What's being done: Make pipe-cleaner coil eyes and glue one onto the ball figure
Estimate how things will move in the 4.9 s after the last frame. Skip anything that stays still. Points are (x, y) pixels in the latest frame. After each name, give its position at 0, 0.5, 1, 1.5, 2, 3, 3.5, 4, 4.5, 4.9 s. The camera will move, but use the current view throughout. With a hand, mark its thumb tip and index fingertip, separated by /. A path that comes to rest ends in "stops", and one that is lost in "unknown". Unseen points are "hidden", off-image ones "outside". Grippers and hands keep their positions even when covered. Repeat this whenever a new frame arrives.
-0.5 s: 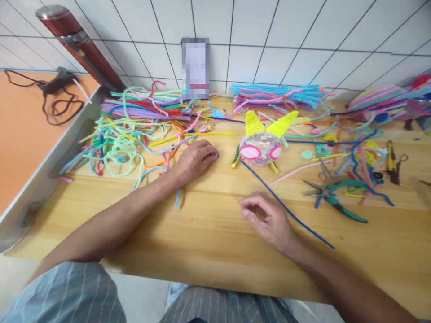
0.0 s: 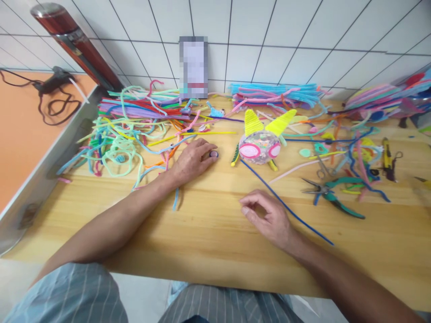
yellow hot glue gun: hidden hidden outside outside outside outside outside outside (339, 169) (320, 173)
left hand: (215, 156)/(217, 151) (215, 158)/(216, 149) (214, 155)/(215, 155) (215, 155)/(213, 155) (217, 157)/(212, 154) (218, 161)/(216, 150) (221, 158)/(217, 141) (261, 165)/(247, 124) (263, 160)/(253, 131) (265, 162)/(252, 136)

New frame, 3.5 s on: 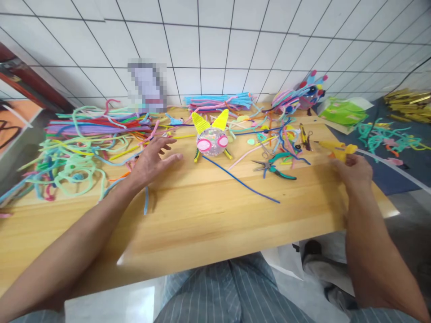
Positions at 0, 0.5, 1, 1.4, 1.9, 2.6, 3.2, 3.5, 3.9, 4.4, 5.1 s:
yellow hot glue gun: (340, 151) (306, 130) (260, 143) (253, 150) stops
left hand: (182, 155)/(177, 143) (216, 155)/(199, 125) (218, 151)/(206, 131) stops
right hand: (330, 165)/(338, 160) (291, 145)/(289, 138) (249, 154)/(249, 150) (248, 157)/(244, 154) (246, 159)/(243, 154) stops

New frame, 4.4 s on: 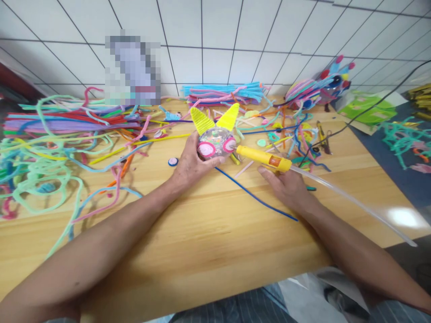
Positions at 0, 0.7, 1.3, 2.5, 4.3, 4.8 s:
yellow hot glue gun: (267, 160) (267, 159) (267, 160) (268, 159) (378, 157) (380, 159)
left hand: (223, 159)/(209, 132) (223, 159)/(208, 132) (223, 159)/(209, 132) (223, 159)/(209, 132) (173, 154)/(166, 142) (172, 162)/(173, 161)
right hand: (258, 168)/(255, 159) (257, 168)/(254, 161) (258, 167)/(254, 161) (257, 167)/(254, 162) (354, 156)/(368, 167) unknown

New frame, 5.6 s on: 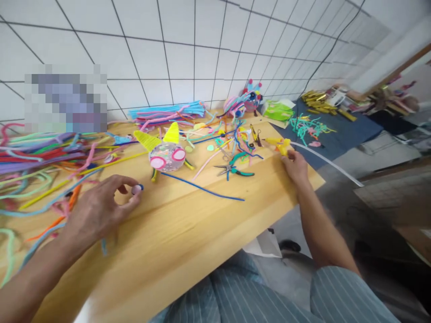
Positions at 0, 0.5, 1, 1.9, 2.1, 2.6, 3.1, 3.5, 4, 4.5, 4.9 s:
blue and white pipe-cleaner coil eye: (137, 189) (152, 196) (154, 189) hidden hidden (185, 155) (184, 154) (186, 155) (183, 152) (184, 149) (176, 155)
ball figure with yellow ears: (168, 157) (168, 157) (168, 157) (168, 157) (168, 157) (160, 156) (175, 157) (179, 159) (174, 160) stops
left hand: (135, 190)/(134, 188) (155, 197)/(154, 194) (154, 193)/(155, 186) (177, 171)/(177, 168) (179, 177)/(176, 163) (146, 159)/(114, 143) (153, 157)/(130, 148) (159, 157)/(142, 146) (165, 162)/(150, 145) (172, 166)/(158, 150) (172, 165)/(158, 149)

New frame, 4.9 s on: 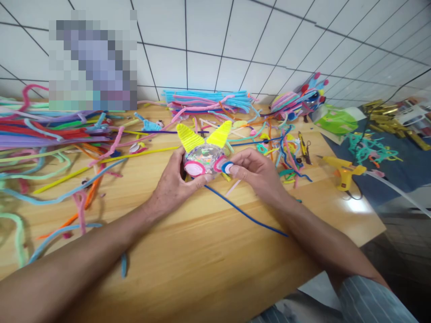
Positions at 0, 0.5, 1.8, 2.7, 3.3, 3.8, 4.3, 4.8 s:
left hand: (213, 177)/(197, 149) (212, 176)/(197, 151) (213, 176)/(197, 149) (212, 175)/(197, 149) (212, 175)/(197, 149) (212, 175)/(197, 148) (213, 177)/(194, 146) (178, 157)/(174, 136)
right hand: (226, 168)/(232, 165) (221, 166)/(226, 163) (223, 172)/(223, 167) (223, 168)/(221, 163) (223, 169)/(221, 163) (226, 175)/(226, 169) (270, 209)/(275, 219) (269, 233)/(268, 235)

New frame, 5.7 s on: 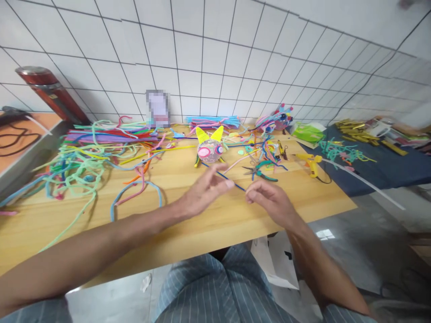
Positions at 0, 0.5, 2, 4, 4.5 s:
left hand: (233, 183)/(231, 170) (226, 197)/(217, 201) (188, 203)/(186, 203) (8, 235)/outside unknown
right hand: (249, 193)/(249, 198) (265, 229)/(251, 197) (232, 217)/(229, 214) (217, 184)/(214, 178) (215, 181)/(214, 183)

